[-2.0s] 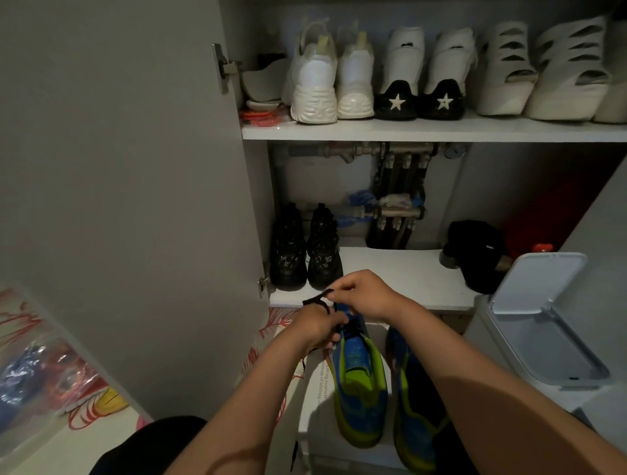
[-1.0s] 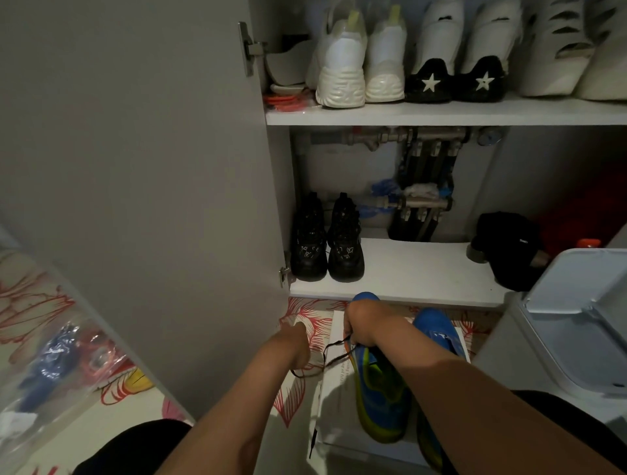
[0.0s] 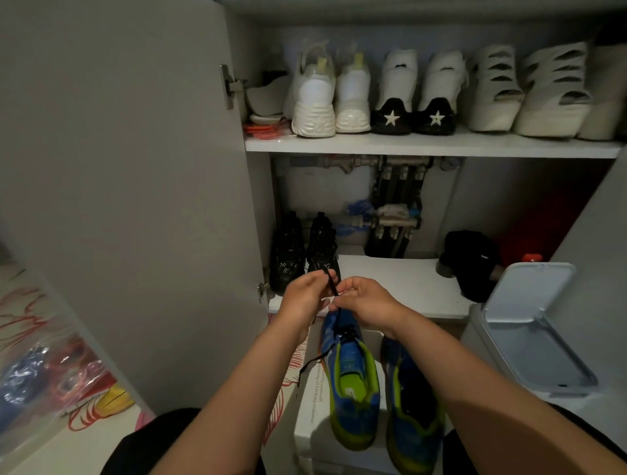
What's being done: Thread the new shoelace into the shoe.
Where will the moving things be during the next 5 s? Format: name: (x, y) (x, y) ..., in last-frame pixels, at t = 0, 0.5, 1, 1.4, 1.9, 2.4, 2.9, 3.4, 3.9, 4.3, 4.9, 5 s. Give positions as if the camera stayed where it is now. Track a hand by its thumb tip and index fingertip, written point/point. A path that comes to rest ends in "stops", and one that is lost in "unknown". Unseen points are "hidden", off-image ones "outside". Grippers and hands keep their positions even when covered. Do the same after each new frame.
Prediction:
black shoelace: (335, 309) (337, 316) (343, 307) (339, 310) (337, 322) (354, 326) (346, 333) (358, 338) stops
left hand: (325, 277)/(335, 274) (353, 276)/(356, 284) (319, 276)/(322, 286) (291, 301)/(287, 300) (335, 306)/(335, 320) (357, 317)/(362, 311) (337, 317)/(342, 326) (348, 335)/(346, 342) (353, 331)/(349, 344) (349, 335)/(346, 350) (360, 339)/(361, 348) (359, 339)/(359, 348)
right hand: (332, 303)/(332, 293) (365, 292)/(363, 266) (378, 298)/(378, 306) (380, 309)/(390, 321) (354, 314)/(364, 329) (352, 325)/(353, 329) (354, 335)/(366, 336) (374, 340)/(376, 343) (377, 338)/(376, 339) (373, 340)/(375, 341) (371, 335)/(369, 339) (372, 331)/(372, 338)

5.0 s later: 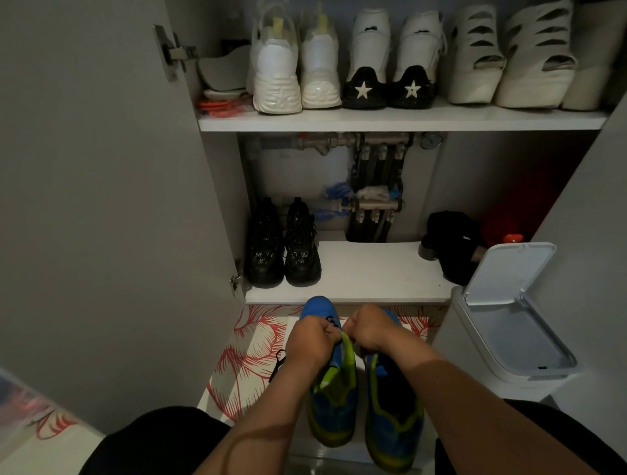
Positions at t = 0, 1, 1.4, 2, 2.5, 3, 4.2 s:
black shoelace: (336, 325) (348, 303) (343, 306) (344, 303) (344, 292) (333, 297) (315, 311)
left hand: (335, 332)/(335, 341) (348, 312)/(344, 323) (343, 260)/(352, 273) (329, 283)/(334, 276) (349, 278)/(350, 290) (317, 256)/(323, 261) (268, 306)/(272, 323)
right hand: (349, 323)/(350, 329) (367, 275)/(362, 282) (349, 309)/(341, 310) (349, 265)/(340, 274) (364, 254)/(351, 268) (344, 311)/(348, 327) (356, 296)/(362, 316)

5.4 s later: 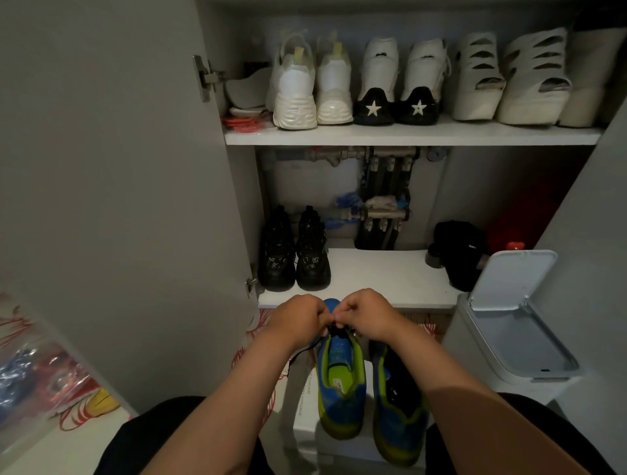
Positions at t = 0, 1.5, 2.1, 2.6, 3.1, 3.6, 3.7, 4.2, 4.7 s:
black shoelace: (330, 326) (330, 326) (329, 325) (315, 334) (309, 313) (309, 319) (305, 315) (314, 316) (313, 326)
left hand: (331, 314)/(323, 329) (319, 344)/(324, 348) (318, 342)/(322, 349) (295, 316)/(298, 317) (297, 320)/(303, 308) (294, 296)/(302, 302) (285, 287)/(292, 292) (315, 331)/(318, 332) (306, 305)/(315, 319)
right hand: (336, 314)/(333, 321) (340, 332)/(346, 340) (338, 335)/(342, 342) (340, 327)/(328, 317) (308, 313)/(313, 319) (312, 312)/(308, 320) (314, 321)/(309, 327) (301, 303)/(305, 312) (332, 326)/(318, 330)

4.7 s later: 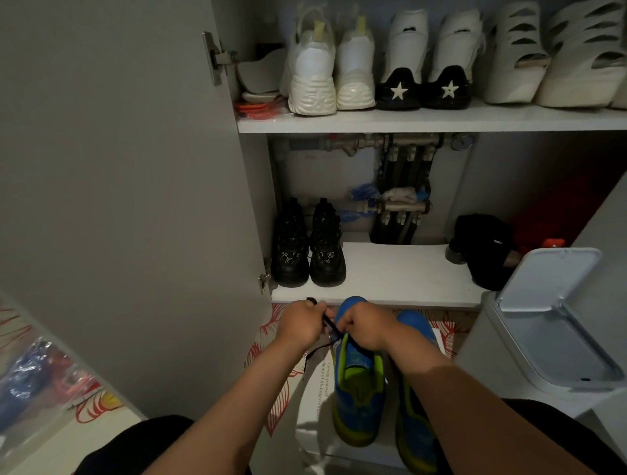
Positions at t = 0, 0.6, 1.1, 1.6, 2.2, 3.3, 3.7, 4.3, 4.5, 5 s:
black shoelace: (331, 327) (311, 350) (312, 353) (344, 312) (343, 324) (354, 313) (360, 322) (363, 329) (366, 328) (370, 328)
left hand: (323, 304)/(334, 320) (272, 345)/(270, 341) (289, 355)/(288, 356) (336, 298)/(347, 286) (344, 279)/(358, 275) (337, 288)/(337, 299) (364, 305)/(370, 314) (354, 323)/(351, 329) (360, 332)/(357, 338) (368, 336)/(360, 348)
right hand: (351, 326)/(336, 330) (335, 334)/(336, 328) (325, 327)/(321, 323) (343, 286)/(341, 277) (371, 290)/(369, 273) (375, 310)/(376, 314) (365, 311)/(373, 314) (385, 339)/(391, 344) (393, 345)/(392, 345) (392, 343)/(390, 344)

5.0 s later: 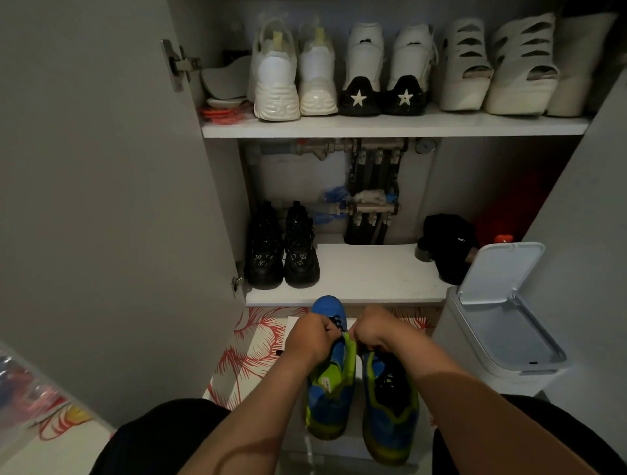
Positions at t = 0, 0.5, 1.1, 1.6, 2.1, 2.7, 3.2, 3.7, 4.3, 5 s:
black shoelace: (338, 325) (338, 325) (351, 325) (354, 304) (350, 300) (348, 305) (345, 311) (323, 306) (320, 320) (322, 327)
left hand: (336, 333)/(328, 345) (338, 334)/(333, 343) (325, 346)/(323, 331) (354, 314)/(346, 328) (352, 285)/(357, 274) (353, 300)/(350, 315) (318, 291)/(333, 270) (322, 292)/(315, 309) (319, 311)/(307, 328) (317, 319)/(308, 338)
right hand: (359, 338)/(358, 340) (357, 338)/(357, 343) (366, 313)/(364, 320) (362, 289)/(358, 293) (350, 314)/(350, 325) (355, 279)/(351, 287) (338, 279)/(333, 292) (326, 290)/(325, 300) (327, 315)/(314, 302) (335, 321)/(338, 328)

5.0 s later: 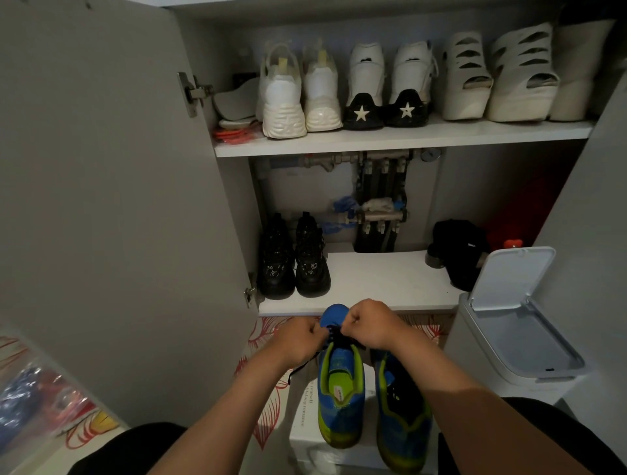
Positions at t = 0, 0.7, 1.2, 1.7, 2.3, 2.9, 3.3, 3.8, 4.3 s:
black shoelace: (333, 335) (328, 334) (322, 339) (309, 340) (309, 331) (299, 342) (289, 366) (299, 333) (312, 313)
left hand: (328, 328)/(320, 346) (320, 354)/(321, 358) (316, 345)/(318, 352) (295, 315)/(298, 319) (308, 316)/(312, 327) (275, 311)/(282, 309) (263, 353)/(264, 348) (284, 344)/(290, 348) (289, 276)/(300, 272)
right hand: (345, 329)/(349, 336) (344, 348)/(349, 354) (337, 344)/(342, 351) (316, 340)/(317, 343) (304, 299)/(301, 297) (318, 337)/(311, 343) (312, 343)/(316, 336) (299, 304)/(295, 308) (321, 318)/(320, 313)

